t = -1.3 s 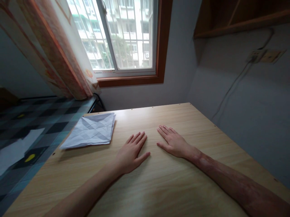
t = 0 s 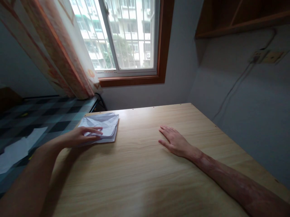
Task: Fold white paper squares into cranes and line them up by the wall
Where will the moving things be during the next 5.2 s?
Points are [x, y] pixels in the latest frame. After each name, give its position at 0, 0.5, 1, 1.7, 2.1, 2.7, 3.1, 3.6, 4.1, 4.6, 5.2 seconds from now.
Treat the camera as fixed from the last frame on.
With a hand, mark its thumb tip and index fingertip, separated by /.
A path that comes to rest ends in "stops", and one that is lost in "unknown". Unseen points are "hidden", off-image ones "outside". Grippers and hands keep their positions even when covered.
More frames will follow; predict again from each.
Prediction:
creased white paper square: [100, 127] [101, 125] [114, 116] [146, 135] [150, 132] [149, 135] [151, 137] [149, 134] [150, 138] [153, 139] [150, 140]
left hand: [100, 136]/[102, 134] [102, 135]/[98, 136] [118, 125]/[117, 125] [132, 163]/[140, 137] [138, 138]/[135, 143] [138, 139]/[141, 129] [145, 147]/[145, 138] [139, 144]/[143, 141] [138, 134]/[137, 129] [147, 152]/[155, 144] [148, 152]/[154, 142]
right hand: [160, 141]/[158, 130] [160, 141]/[158, 130] [161, 139]/[161, 125] [166, 140]/[155, 135] [165, 132]/[165, 138] [163, 138]/[157, 131] [159, 144]/[158, 133] [165, 137]/[161, 136] [164, 133]/[165, 133] [164, 137]/[159, 132] [160, 151]/[151, 138]

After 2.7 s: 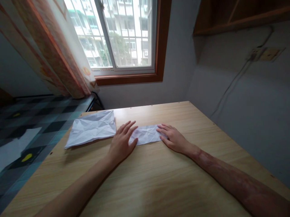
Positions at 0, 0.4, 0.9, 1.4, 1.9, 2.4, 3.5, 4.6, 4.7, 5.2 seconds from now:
creased white paper square: [147, 134] [149, 136] [147, 133] [150, 137] [152, 137] [148, 139] [150, 140] [149, 136] [149, 136] [154, 136]
left hand: [136, 138]/[138, 128] [143, 146]/[144, 137] [137, 143]/[141, 141] [136, 134]/[134, 129] [146, 151]/[154, 143] [146, 151]/[152, 141] [146, 147]/[149, 145] [145, 153]/[144, 153] [143, 149]/[142, 151] [143, 136]/[142, 140]
right hand: [162, 137]/[156, 130] [157, 143]/[156, 132] [163, 136]/[159, 135] [163, 132]/[164, 132] [162, 135]/[158, 131] [158, 149]/[150, 137] [164, 144]/[170, 153] [158, 148]/[156, 143] [158, 149]/[153, 139] [163, 131]/[165, 129]

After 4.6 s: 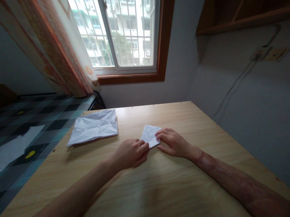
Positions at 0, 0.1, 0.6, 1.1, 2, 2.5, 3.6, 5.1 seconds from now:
creased white paper square: [151, 136] [150, 135] [155, 136] [158, 139] [151, 141] [151, 140] [149, 131] [149, 138]
left hand: [146, 152]/[145, 152] [145, 148]/[143, 150] [145, 135]/[143, 139] [148, 148]/[155, 142] [148, 149]/[152, 140] [149, 149]/[151, 139] [141, 131]/[144, 126] [146, 134]/[147, 133]
right hand: [159, 148]/[157, 142] [159, 148]/[155, 138] [165, 131]/[167, 129] [163, 133]/[161, 134] [149, 153]/[147, 133] [158, 164]/[153, 138] [153, 131]/[152, 129] [151, 135]/[150, 134]

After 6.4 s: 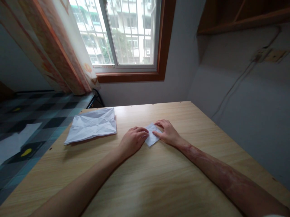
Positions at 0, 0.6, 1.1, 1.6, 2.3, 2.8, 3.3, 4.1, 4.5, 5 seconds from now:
left hand: [147, 137]/[150, 138] [144, 134]/[146, 134] [142, 134]/[147, 131] [144, 135]/[147, 130] [144, 136]/[143, 128] [146, 138]/[147, 132] [146, 138]/[151, 133] [149, 145]/[153, 139] [151, 149]/[153, 137] [151, 145]/[151, 139]
right hand: [154, 132]/[154, 126] [156, 133]/[152, 135] [155, 137]/[151, 140] unknown

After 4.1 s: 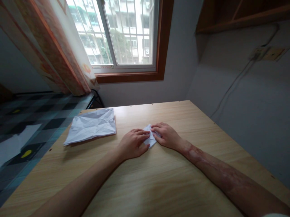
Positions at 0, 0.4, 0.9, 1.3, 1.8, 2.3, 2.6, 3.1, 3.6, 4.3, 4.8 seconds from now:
left hand: [149, 145]/[152, 138] [150, 148]/[153, 136] [150, 144]/[151, 139] [147, 140]/[146, 142] [146, 138]/[146, 139] [148, 140]/[147, 141] [147, 138]/[146, 140] [146, 138]/[148, 137] [148, 140]/[151, 140] stops
right hand: [154, 135]/[151, 133] [154, 140]/[152, 138] [154, 140]/[155, 142] [154, 138]/[155, 139] [154, 136]/[152, 134] [152, 139]/[156, 141] [153, 136]/[152, 135] [154, 137]/[152, 136] stops

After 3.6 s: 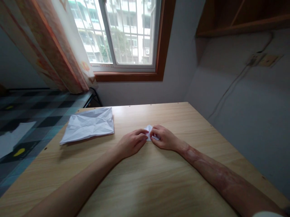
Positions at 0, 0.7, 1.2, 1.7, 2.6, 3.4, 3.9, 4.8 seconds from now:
left hand: [146, 140]/[149, 141] [146, 141]/[150, 140] [146, 141]/[148, 141] [144, 137]/[146, 138] [144, 139]/[147, 135] [142, 135]/[146, 130] [143, 138]/[146, 132] [149, 144]/[146, 135]
right hand: [152, 138]/[152, 139] [152, 136]/[151, 138] [152, 137]/[152, 138] [154, 132]/[149, 134] [155, 132]/[154, 132] [153, 132]/[152, 129] [155, 128]/[157, 132] [158, 125]/[159, 128]

